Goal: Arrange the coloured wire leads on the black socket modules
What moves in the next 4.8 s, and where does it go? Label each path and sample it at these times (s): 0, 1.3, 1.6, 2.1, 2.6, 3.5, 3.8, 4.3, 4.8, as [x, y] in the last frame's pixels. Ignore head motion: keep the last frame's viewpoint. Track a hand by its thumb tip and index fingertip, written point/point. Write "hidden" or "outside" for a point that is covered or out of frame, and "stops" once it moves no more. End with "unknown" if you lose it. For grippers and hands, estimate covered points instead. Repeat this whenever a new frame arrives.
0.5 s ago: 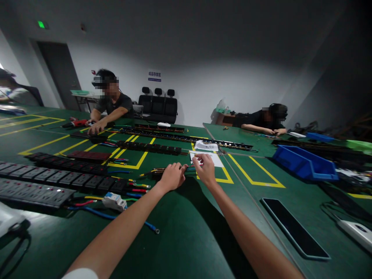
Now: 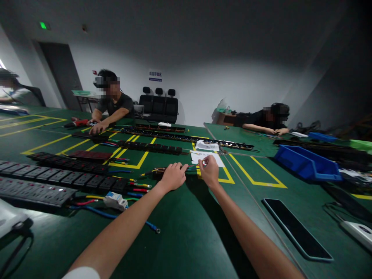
right hand: [201, 160]/[204, 162] [209, 164]/[208, 163] [208, 164]/[207, 163] [211, 162]/[207, 163] [206, 163]/[205, 160] [204, 161]/[203, 165] [206, 155]/[201, 158] [194, 164]/[188, 152] [191, 165]/[185, 151]

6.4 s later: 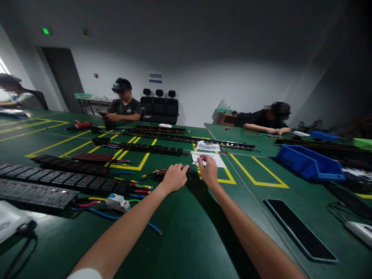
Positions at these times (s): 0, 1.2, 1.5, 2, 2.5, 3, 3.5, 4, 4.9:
left hand: [185, 175]/[189, 166] [186, 174]/[189, 166] [186, 175]/[189, 166] [190, 176]/[189, 171] [191, 178]/[190, 173] [186, 175]/[189, 173] [192, 169]/[191, 172] [192, 169]/[192, 172] [190, 175]/[189, 172]
right hand: [199, 158]/[199, 157] [206, 159]/[203, 159] [200, 160]/[200, 160] [203, 169]/[200, 168] [202, 168]/[198, 167] [200, 170]/[201, 170] [201, 164]/[200, 166] [199, 168]/[200, 171] [202, 171]/[206, 175]

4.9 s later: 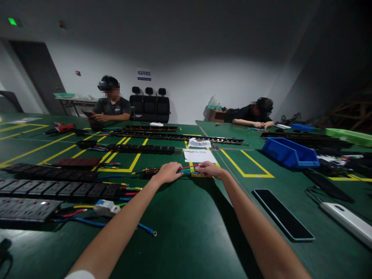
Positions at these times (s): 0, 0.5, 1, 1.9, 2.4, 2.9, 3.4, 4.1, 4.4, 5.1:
left hand: [183, 174]/[182, 171] [187, 172]/[187, 168] [185, 170]/[186, 167] [187, 174]/[186, 171] [185, 173]/[186, 170] [182, 171]/[184, 170] [182, 171]/[184, 170] [181, 171]/[185, 168] [182, 171]/[185, 168] [171, 174]/[168, 169]
right hand: [194, 169]/[198, 172] [194, 168]/[197, 172] [193, 172]/[196, 175] [194, 168]/[197, 171] [193, 169]/[197, 172] [194, 167]/[194, 168] [194, 170]/[192, 169] [198, 169]/[195, 167] [196, 174]/[193, 168] [194, 163]/[194, 164]

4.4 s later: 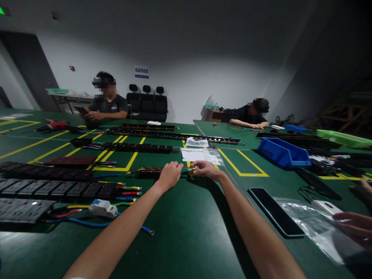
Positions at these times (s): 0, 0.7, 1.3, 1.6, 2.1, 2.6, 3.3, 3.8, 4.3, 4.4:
left hand: [179, 171]/[183, 167] [168, 174]/[165, 168] [173, 168]/[169, 161] [171, 162]/[166, 163] [179, 166]/[173, 161] stops
right hand: [194, 174]/[191, 167] [192, 162]/[192, 163] [194, 160]/[198, 169] [193, 160]/[199, 170] [190, 164]/[195, 170] [192, 163]/[193, 165] [193, 161]/[198, 170] [194, 162]/[195, 167] stops

